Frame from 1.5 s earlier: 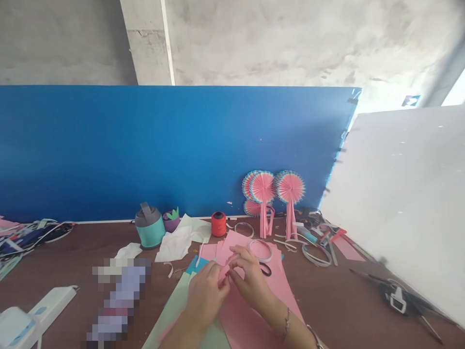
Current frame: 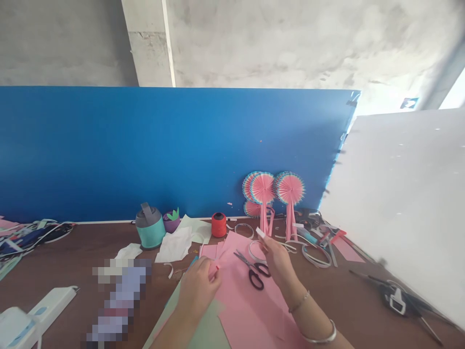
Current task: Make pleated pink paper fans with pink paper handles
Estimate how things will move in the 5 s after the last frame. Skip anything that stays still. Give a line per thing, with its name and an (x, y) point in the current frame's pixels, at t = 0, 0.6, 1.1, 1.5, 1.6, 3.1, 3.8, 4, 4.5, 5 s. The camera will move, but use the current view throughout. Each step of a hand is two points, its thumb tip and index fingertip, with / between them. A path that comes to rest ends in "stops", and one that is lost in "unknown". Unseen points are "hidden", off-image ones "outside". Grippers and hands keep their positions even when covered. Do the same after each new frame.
pleated pink paper fan with blue edge: (214, 271) (215, 269) (221, 272) (222, 277) (223, 277) (214, 264) (217, 265) stops
pink paper handle strip: hidden hidden hidden hidden hidden (261, 270) (262, 270) (263, 268) (264, 267) (256, 261)
left hand: (211, 269)/(212, 274) (212, 268)/(217, 268) (215, 276)/(223, 273) (221, 275)/(225, 281) (222, 276)/(226, 282) (210, 269)/(222, 258) (211, 269)/(220, 270) (213, 269)/(221, 274) (213, 269)/(224, 273) (217, 269)/(226, 270)

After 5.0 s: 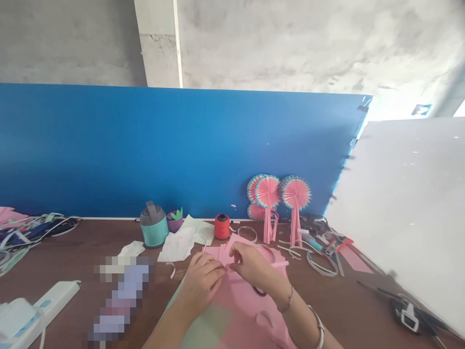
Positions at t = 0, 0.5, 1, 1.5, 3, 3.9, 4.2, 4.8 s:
left hand: (219, 271)/(229, 273) (217, 266)/(225, 269) (217, 268)/(226, 269) (218, 268)/(226, 269) (217, 271)/(225, 271) (211, 267)/(220, 263) (212, 268)/(221, 266) (213, 268)/(221, 268)
right hand: (234, 266)/(232, 260) (249, 262)/(248, 257) (252, 264)/(246, 265) (252, 263)/(243, 269) (247, 275)/(233, 269) (248, 268)/(248, 274) stops

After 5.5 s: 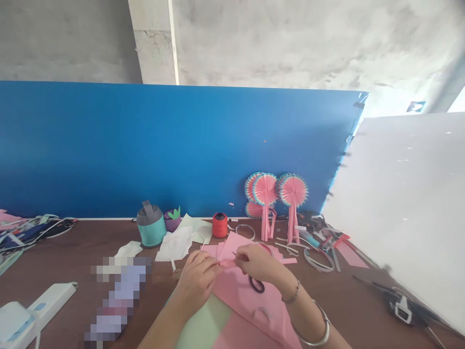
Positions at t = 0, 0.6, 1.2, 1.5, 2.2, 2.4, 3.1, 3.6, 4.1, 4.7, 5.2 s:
pleated pink paper fan with blue edge: (219, 264) (220, 262) (221, 262) (221, 261) (225, 263) (225, 263) (214, 251) (213, 250) (208, 244) (205, 233) (205, 233)
pink paper handle strip: (260, 262) (260, 257) (261, 256) (260, 254) (259, 256) (259, 256) (257, 257) (255, 253) (247, 246) (241, 238) (225, 256)
left hand: (216, 270)/(226, 271) (216, 268)/(225, 268) (215, 268)/(226, 268) (216, 268)/(226, 268) (217, 271)/(227, 270) (217, 268)/(226, 264) (213, 260)/(216, 266) (210, 259)/(215, 265) (203, 256)/(208, 250) (199, 248)/(201, 244) (201, 246)/(209, 239)
right hand: (243, 263)/(244, 272) (242, 259)/(242, 260) (243, 259)/(242, 262) (241, 257)/(242, 256) (243, 262)/(242, 260) (244, 262)/(244, 262) (235, 257)/(233, 260) (239, 253)/(232, 260) (245, 244)/(239, 249) (241, 239)/(239, 248) (225, 256)/(229, 270)

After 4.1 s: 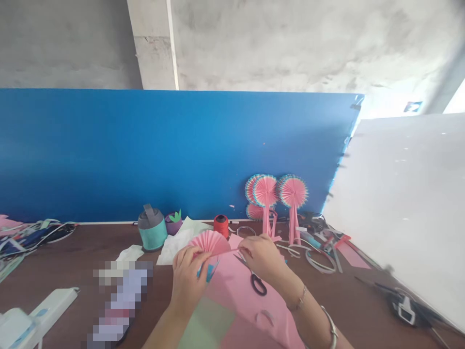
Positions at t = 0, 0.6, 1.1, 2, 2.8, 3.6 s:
pleated pink paper fan with blue edge: (209, 246) (206, 236) (207, 236) (210, 233) (225, 250) (225, 254)
pink paper handle strip: (248, 248) (243, 240) (227, 259) (219, 283) (199, 294) (197, 298)
left hand: (205, 259)/(209, 253) (201, 251)/(202, 247) (202, 249)/(211, 241) (212, 263)/(210, 251) (211, 261)/(211, 266) (211, 265)/(208, 270)
right hand: (246, 246)/(240, 251) (243, 242)/(241, 251) (227, 258)/(231, 273) (220, 266)/(220, 281) (246, 242)/(242, 249) (244, 248)/(240, 255)

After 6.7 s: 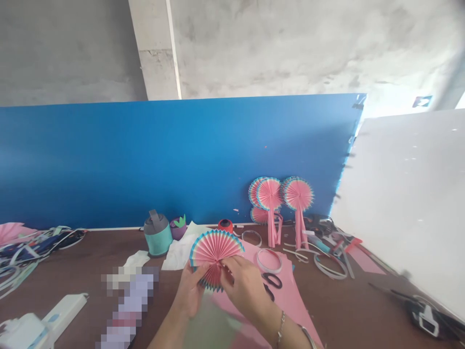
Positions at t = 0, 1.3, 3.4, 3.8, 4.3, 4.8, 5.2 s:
pleated pink paper fan with blue edge: (217, 259) (183, 255) (207, 270) (202, 269) (200, 269) (207, 266) (209, 266)
pink paper handle strip: (236, 291) (209, 309) (219, 316) stops
thin roll of double-sided tape: (269, 260) (269, 260) (265, 259) (228, 253) (228, 255) (229, 259) (230, 259)
left hand: (209, 262)/(206, 246) (183, 260)/(183, 254) (202, 264)/(194, 251) (223, 274)/(222, 256) (221, 267)/(220, 267) (212, 262)/(205, 262) (209, 262)/(199, 259)
right hand: (228, 270)/(221, 271) (202, 306)/(205, 300) (273, 263)/(270, 266) (238, 261)/(237, 266) (229, 270)/(228, 277) (233, 263)/(236, 277) (239, 264)/(244, 273)

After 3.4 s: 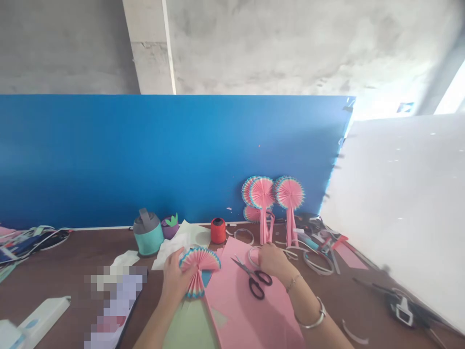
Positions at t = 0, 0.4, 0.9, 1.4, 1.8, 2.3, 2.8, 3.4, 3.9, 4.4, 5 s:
thin roll of double-sided tape: (256, 257) (219, 252) (219, 254) (220, 258) (222, 257) (226, 257) (260, 262) stops
left hand: (193, 263)/(186, 250) (214, 273)/(214, 254) (212, 266)/(211, 266) (203, 261)/(196, 262) (200, 261)/(190, 259) (192, 261)/(183, 259) (202, 261)/(199, 254) (188, 268)/(193, 262) (191, 271)/(197, 269) (192, 272)/(198, 269) (197, 271)/(198, 268)
right hand: (264, 260)/(261, 263) (229, 260)/(228, 265) (220, 269)/(219, 275) (225, 262)/(227, 276) (230, 262)/(235, 271) (232, 253)/(237, 265) (225, 264)/(218, 255) (219, 272)/(215, 276) (210, 267)/(206, 268) (212, 268)/(206, 270) (212, 264)/(209, 262)

